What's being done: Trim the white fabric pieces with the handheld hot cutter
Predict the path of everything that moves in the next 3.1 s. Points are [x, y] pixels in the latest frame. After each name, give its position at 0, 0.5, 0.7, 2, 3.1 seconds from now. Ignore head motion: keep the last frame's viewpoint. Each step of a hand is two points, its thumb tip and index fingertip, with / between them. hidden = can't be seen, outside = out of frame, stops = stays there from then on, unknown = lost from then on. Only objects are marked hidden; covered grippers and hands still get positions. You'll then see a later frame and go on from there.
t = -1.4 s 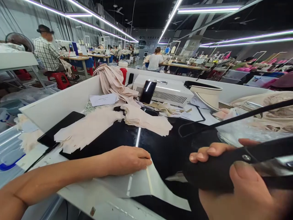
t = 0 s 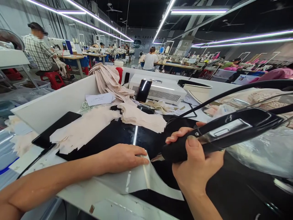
black handheld hot cutter: [219, 134] [228, 138] [223, 138] [217, 143] [259, 167]
white fabric piece: [137, 178] [137, 179] [137, 177] [134, 175] [126, 168]
left hand: [140, 161]/[146, 164] [147, 167]/[148, 166] [145, 172]/[145, 171] [141, 171]/[148, 173] [150, 186]/[153, 187]
right hand: [182, 129]/[194, 131] [195, 133]/[209, 130] [194, 134]/[207, 131] [199, 143]/[205, 137] [239, 170]/[241, 157]

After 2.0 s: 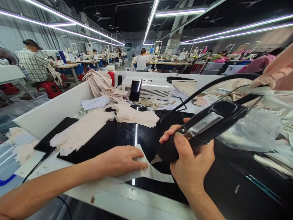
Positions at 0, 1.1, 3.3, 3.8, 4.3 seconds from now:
black handheld hot cutter: [201, 130] [235, 145] [221, 117] stops
white fabric piece: [133, 169] [124, 163] [122, 166] [132, 137] [139, 112]
left hand: [138, 164]/[145, 166] [147, 177]/[150, 177] [151, 149]/[146, 149] [137, 105]/[141, 103] [133, 99]/[130, 96]
right hand: [174, 127]/[183, 123] [200, 143]/[209, 135] unknown

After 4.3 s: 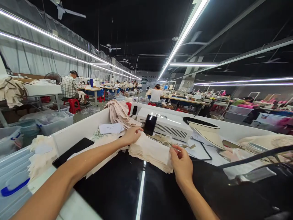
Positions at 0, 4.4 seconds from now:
left hand: [146, 133]/[143, 129] [119, 190]/[117, 193]
right hand: [169, 143]/[170, 146] [154, 197]/[153, 200]

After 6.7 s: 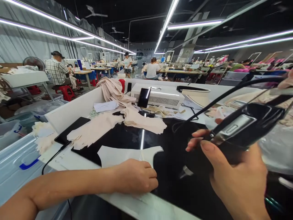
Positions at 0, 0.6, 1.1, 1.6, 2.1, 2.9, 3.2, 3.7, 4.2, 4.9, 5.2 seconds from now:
black handheld hot cutter: [231, 136] [222, 160] [224, 157] [221, 156] [221, 154] [220, 153] [221, 153] stops
left hand: [148, 179]/[146, 185] [153, 183]/[150, 183] [153, 184]/[151, 182] [153, 178]/[152, 177] [149, 181]/[151, 180] [153, 180]/[146, 176] [155, 177]/[148, 175] [151, 173]/[152, 176] [151, 176]/[152, 179] [150, 179]/[153, 180] [149, 179]/[153, 181]
right hand: [191, 135]/[209, 132] [187, 157]/[197, 146] [187, 153]/[198, 144] [181, 150]/[196, 143] [182, 150]/[195, 142] [182, 148]/[197, 142] [181, 148]/[198, 142] [180, 148]/[198, 141] [180, 148]/[197, 141] [181, 146]/[199, 141] [180, 145]/[198, 140]

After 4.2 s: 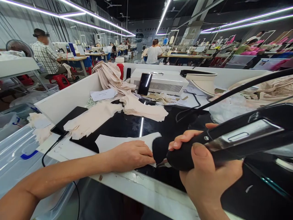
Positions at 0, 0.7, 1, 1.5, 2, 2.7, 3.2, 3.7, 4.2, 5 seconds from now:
black handheld hot cutter: [237, 138] [239, 137] [237, 136] [232, 135] [229, 134] [278, 133] [232, 121] [230, 122] [230, 121] [232, 127]
white fabric piece: [129, 145] [128, 145] [128, 146] [129, 146] [129, 145] [126, 157] [124, 157] stops
left hand: [151, 161]/[152, 164] [150, 163]/[153, 164] [150, 163]/[153, 165] [149, 163]/[153, 165] [150, 163]/[154, 164] [145, 177]/[146, 176] [157, 162]/[159, 158] [155, 160]/[157, 155] stops
right hand: [189, 135]/[206, 127] [190, 132]/[208, 126] [188, 131]/[207, 125] [184, 130]/[205, 125] [183, 130]/[203, 125] [219, 123]/[238, 122] [200, 118]/[205, 121] [198, 119]/[205, 123] [199, 118]/[204, 123] [195, 122]/[206, 125]

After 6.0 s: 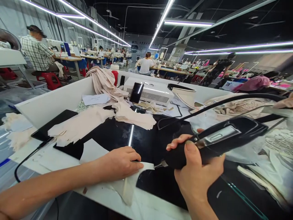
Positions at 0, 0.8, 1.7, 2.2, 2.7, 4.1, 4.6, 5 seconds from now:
black handheld hot cutter: [214, 141] [196, 134] [211, 141] [218, 143] [212, 144] [220, 158] [201, 142] [196, 138]
white fabric piece: [114, 166] [114, 165] [114, 165] [114, 165] [114, 164] [117, 160] stops
left hand: [139, 166]/[138, 168] [140, 167]/[139, 167] [140, 167]/[139, 167] [139, 168]/[139, 168] [132, 164]/[141, 165] [141, 198]/[143, 172] [140, 201]/[143, 173] [140, 202]/[142, 175]
right hand: [181, 133]/[196, 132] [169, 130]/[179, 129] [178, 135]/[192, 130] [180, 135]/[195, 132] [179, 136]/[194, 135] [179, 146]/[196, 145] [170, 136]/[188, 134] [167, 131]/[182, 130]

